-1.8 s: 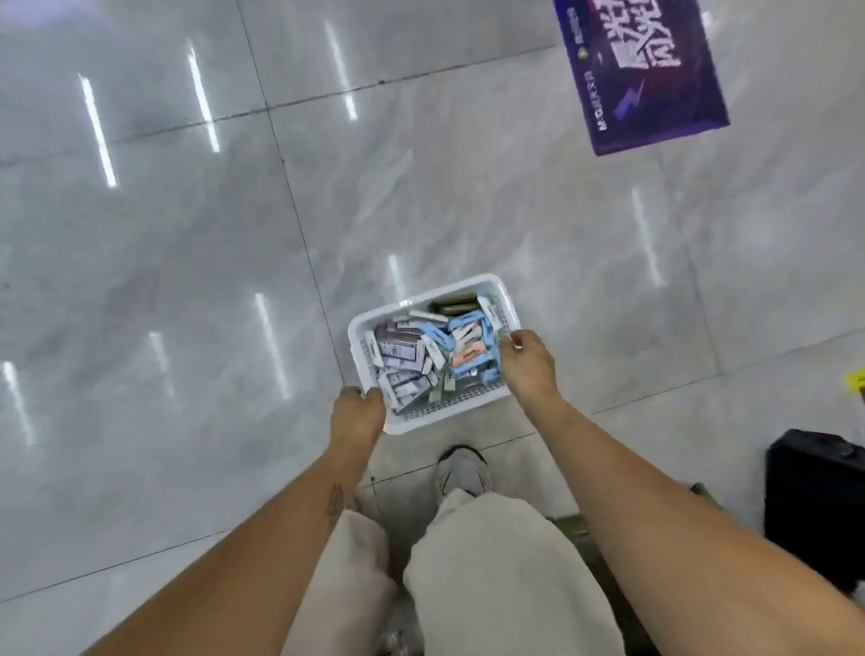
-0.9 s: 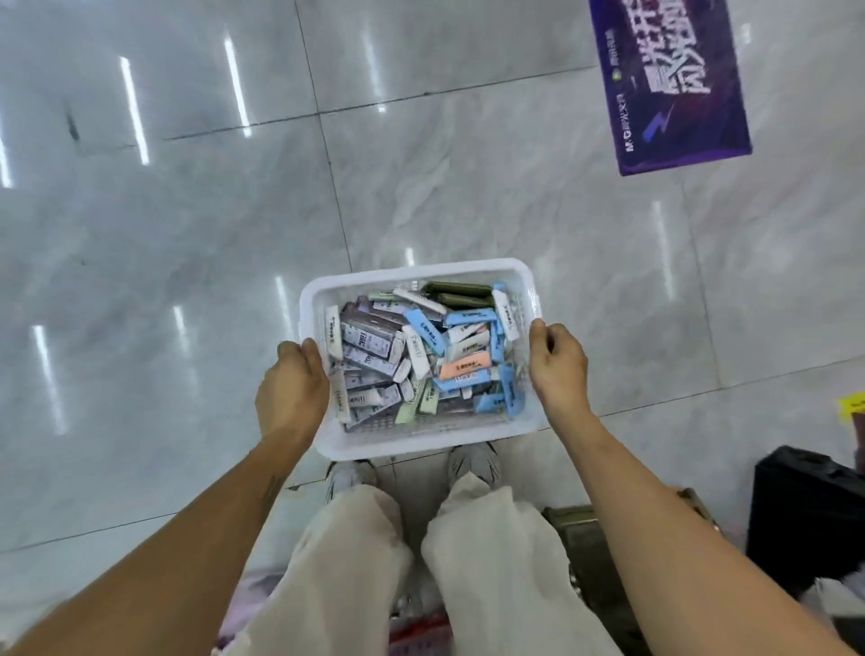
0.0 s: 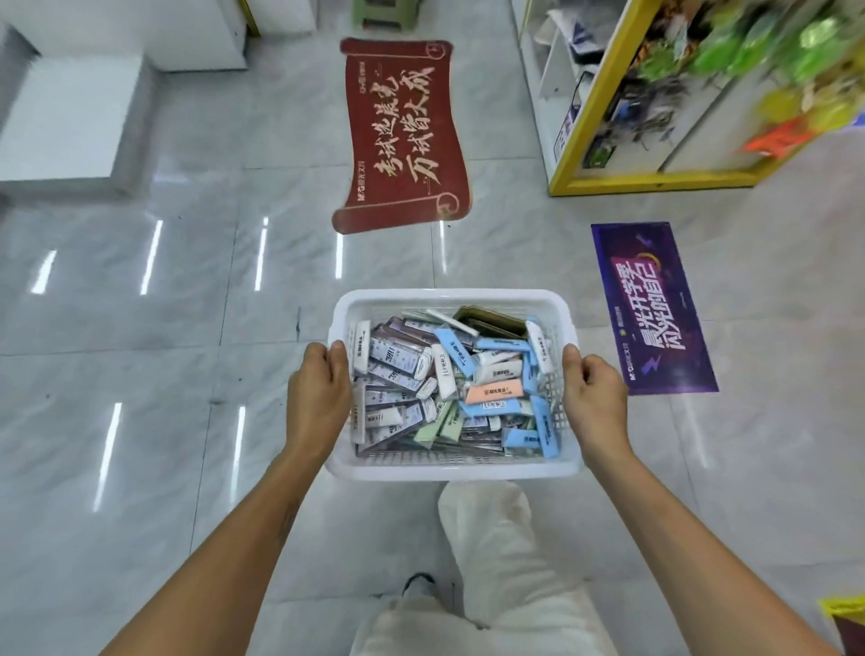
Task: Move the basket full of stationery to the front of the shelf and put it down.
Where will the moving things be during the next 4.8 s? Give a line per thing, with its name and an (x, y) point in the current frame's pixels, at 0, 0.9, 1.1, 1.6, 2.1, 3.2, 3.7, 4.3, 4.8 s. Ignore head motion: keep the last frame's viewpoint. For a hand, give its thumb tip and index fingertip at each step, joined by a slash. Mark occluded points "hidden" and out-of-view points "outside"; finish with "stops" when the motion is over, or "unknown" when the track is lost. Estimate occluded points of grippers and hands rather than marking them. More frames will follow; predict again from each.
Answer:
white plastic basket of stationery: (453, 384) outside outside outside outside outside outside outside outside
left hand: (335, 343)/(335, 376) outside outside outside outside outside outside outside outside
right hand: (571, 346)/(569, 385) outside outside outside outside outside outside outside outside

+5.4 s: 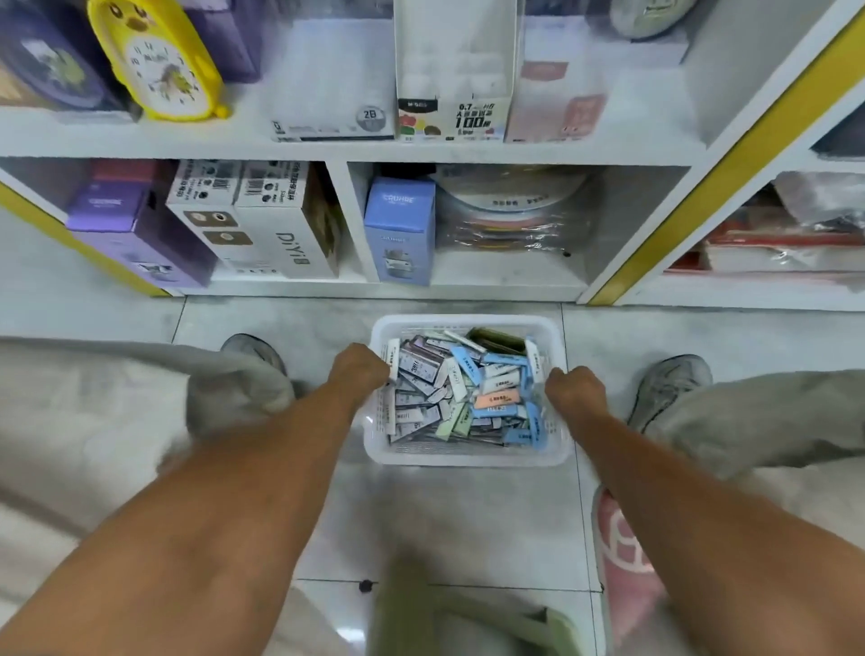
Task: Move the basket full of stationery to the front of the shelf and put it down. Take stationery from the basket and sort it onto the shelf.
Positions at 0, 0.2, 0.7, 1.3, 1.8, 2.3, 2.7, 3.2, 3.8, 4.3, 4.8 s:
white plastic basket of stationery: (468, 390) (462, 387) (460, 369) stops
bunch of erasers and lead cases: hidden hidden hidden hidden hidden hidden hidden (473, 369) (477, 385) (483, 379) (494, 354)
left hand: (383, 375)/(376, 373) (391, 383)/(383, 377) (451, 434)/(457, 364) (442, 428)/(462, 364) (432, 429)/(452, 386) (478, 372)/(489, 343) (482, 398)/(472, 354) (477, 404)/(466, 360) (466, 417)/(473, 372) (464, 418)/(477, 362) (490, 382)/(492, 353)
right hand: (558, 373)/(562, 387) (545, 389)/(546, 393) (502, 410)/(497, 371) (485, 416)/(485, 378) (500, 414)/(487, 392) (524, 401)/(511, 371) (517, 391)/(516, 373) (503, 401)/(500, 373) (509, 390)/(505, 376) (526, 391)/(517, 370) (524, 389)/(509, 370)

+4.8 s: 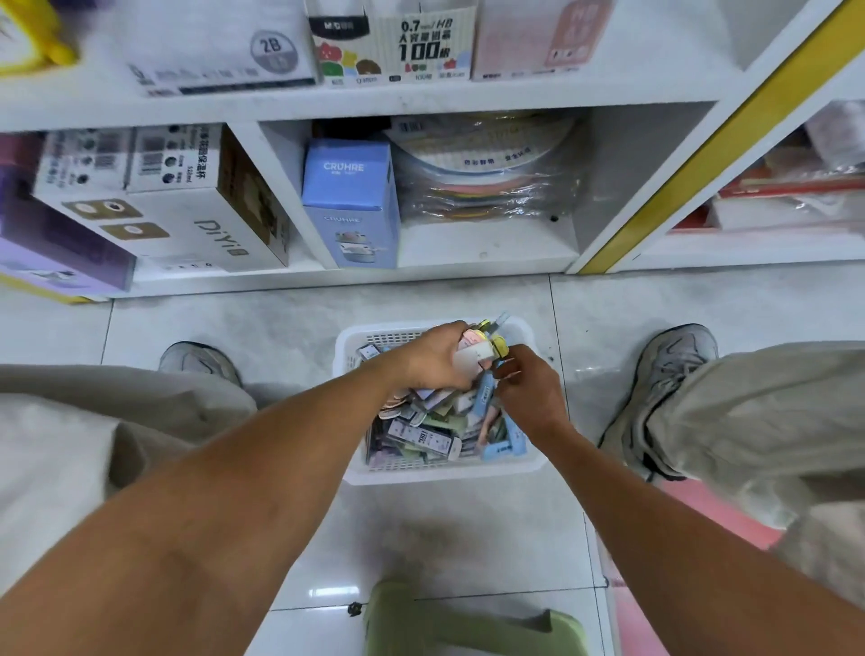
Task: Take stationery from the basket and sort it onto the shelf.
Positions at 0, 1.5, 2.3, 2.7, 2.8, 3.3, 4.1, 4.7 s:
bunch of erasers and lead cases: (477, 349) outside outside outside outside outside outside outside
slim blue eraser: hidden (598, 284) outside outside outside outside outside hidden
slim blue eraser: hidden (437, 138) (317, 12) (405, 9) (414, 2) outside (423, 32) (376, 74)
left hand: (474, 382)/(475, 347) outside outside outside outside outside outside outside
right hand: (513, 385)/(495, 365) (563, 299)/(468, 23) outside outside outside outside outside outside

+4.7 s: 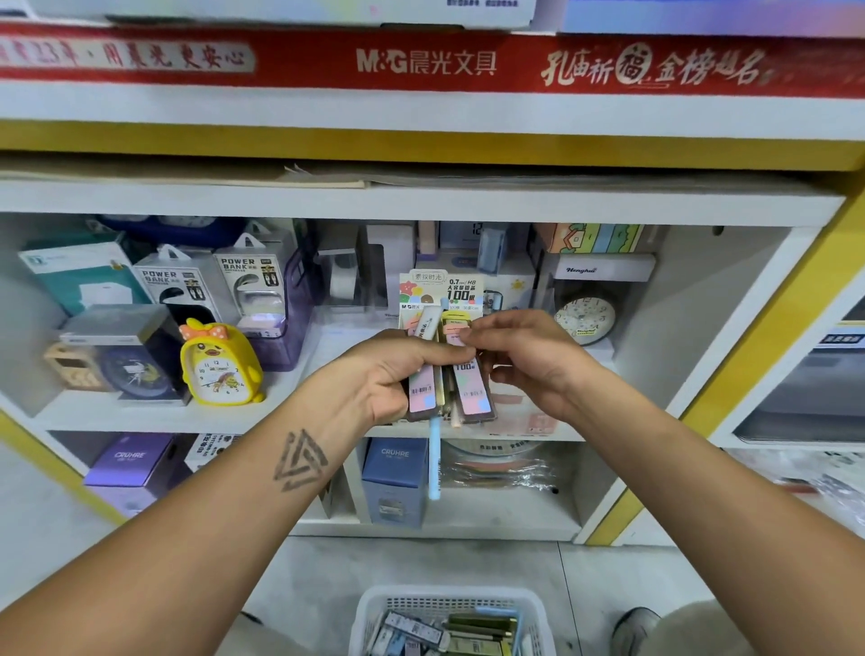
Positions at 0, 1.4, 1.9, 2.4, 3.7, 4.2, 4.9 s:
bunch of erasers and lead cases: (441, 369) (369, 344) (387, 359) (368, 351) (401, 364) (432, 365) (436, 366)
pink-capped pencil lead case: (468, 375) (412, 341) (409, 342) (405, 343) hidden hidden hidden
yellow-capped pencil lead case: hidden (383, 330) (457, 325) (440, 332) stops
slim pink eraser: hidden hidden (409, 374) (387, 368) (443, 363) (525, 321) (507, 333)
slim blue eraser: hidden hidden hidden hidden (419, 324) (449, 323) (453, 323)
slim blue eraser: (435, 457) (377, 425) (392, 436) (377, 428) (405, 452) (436, 450) (440, 449)
slim white eraser: (427, 327) (346, 301) (373, 312) (350, 307) (396, 321) (429, 320) (432, 321)
pink-capped pencil lead case: (422, 385) (357, 360) (377, 370) (358, 364) (392, 380) (426, 379) (430, 379)
left hand: (472, 366)/(475, 348) (394, 344)/(394, 330) (418, 353)/(426, 345) (393, 350)/(393, 347) (436, 371)/(447, 358) (466, 371)/(468, 365) (467, 373)/(469, 369)
right hand: (459, 341)/(463, 337) (434, 316)/(423, 310) (469, 305)/(473, 282) (455, 314)/(445, 303) (462, 313)/(461, 309) (541, 285)/(547, 284) (523, 304)/(527, 307)

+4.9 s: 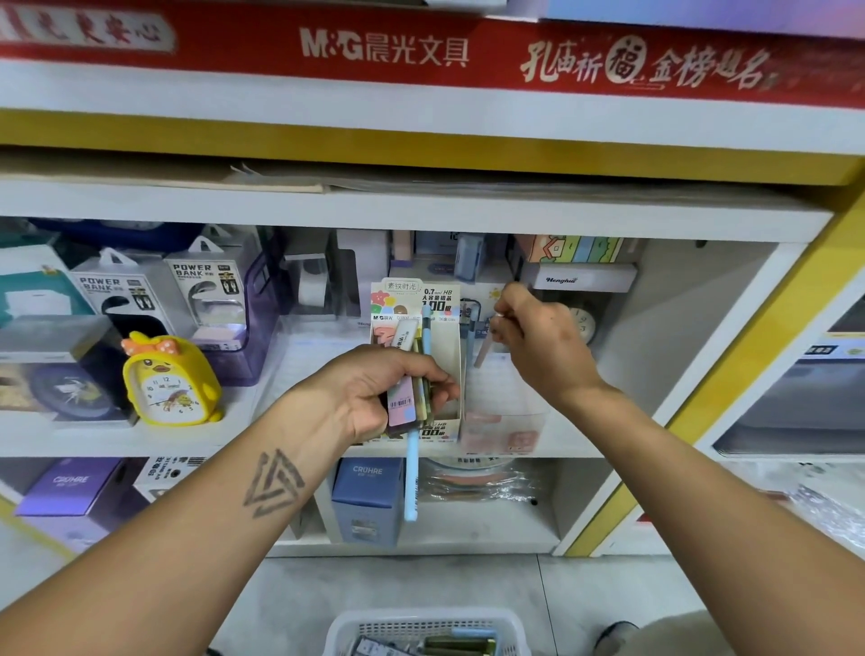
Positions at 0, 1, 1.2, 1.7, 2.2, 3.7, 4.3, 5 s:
bunch of erasers and lead cases: (408, 384) (410, 391) (404, 385) (401, 379) (396, 375) (407, 381) (406, 388) (354, 390)
slim blue eraser: (427, 338) (478, 337) (500, 331) (480, 343) (468, 354) hidden hidden hidden
slim blue eraser: (412, 476) (408, 488) (407, 479) (410, 468) (416, 450) (475, 348) (469, 353) hidden
slim white eraser: (404, 335) (411, 344) (402, 338) (394, 332) hidden (399, 332) (411, 340) (433, 353)
pink-capped pencil lead case: (401, 399) (403, 407) (399, 401) (397, 395) (392, 382) (408, 390) (403, 402) (353, 392)
left hand: (442, 392)/(444, 388) (453, 399)/(460, 392) (443, 392)/(442, 384) (438, 382)/(435, 372) (429, 357)/(426, 349) (433, 354)/(437, 356) (448, 375)/(445, 367) (401, 379)/(403, 364)
right hand: (502, 316)/(505, 319) (508, 296)/(507, 289) (524, 290)/(518, 287) (499, 313)/(495, 308) (484, 335)/(462, 312) (493, 315)/(492, 312) (482, 323)/(470, 313) (432, 327)/(432, 320)

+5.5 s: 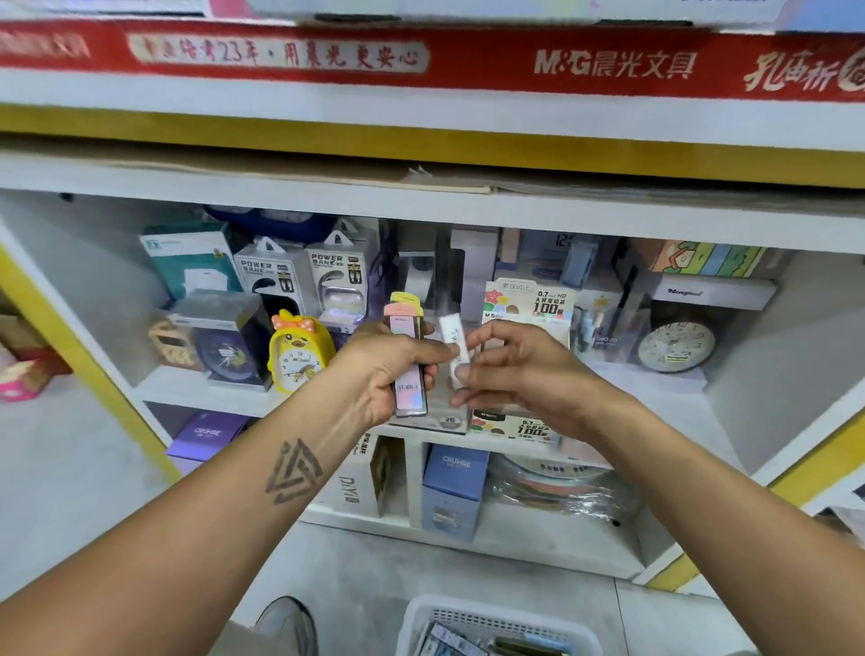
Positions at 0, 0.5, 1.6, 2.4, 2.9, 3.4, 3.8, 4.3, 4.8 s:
bunch of erasers and lead cases: (407, 363) (304, 381) (303, 395) (420, 367) (455, 356) (461, 361) hidden hidden hidden
slim white eraser: (456, 349) (403, 357) (375, 394) hidden hidden hidden hidden hidden hidden
pink-capped pencil lead case: (407, 368) (306, 386) (304, 400) (439, 374) (535, 336) (498, 350) (498, 343) hidden hidden
yellow-capped pencil lead case: hidden hidden hidden (421, 356) (462, 362) (473, 368) (518, 366) (524, 352) hidden
yellow-capped pencil lead case: hidden hidden hidden (404, 354) (439, 349) (448, 355) (469, 361) (484, 366) (514, 365)
left hand: (453, 361)/(434, 333) (336, 371)/(335, 356) (331, 379)/(330, 375) (446, 368)/(462, 357) (467, 351)/(472, 348) (470, 368)/(485, 359) (492, 368)/(498, 358) (486, 343)/(515, 358) (511, 370)/(522, 359)
right hand: (456, 373)/(457, 357) (425, 346)/(415, 335) (387, 374)/(385, 368) (447, 336)/(444, 334) (551, 310)/(555, 305) (526, 336)/(501, 327) (534, 327)/(533, 315) (546, 334)/(531, 325) (534, 322)/(535, 320)

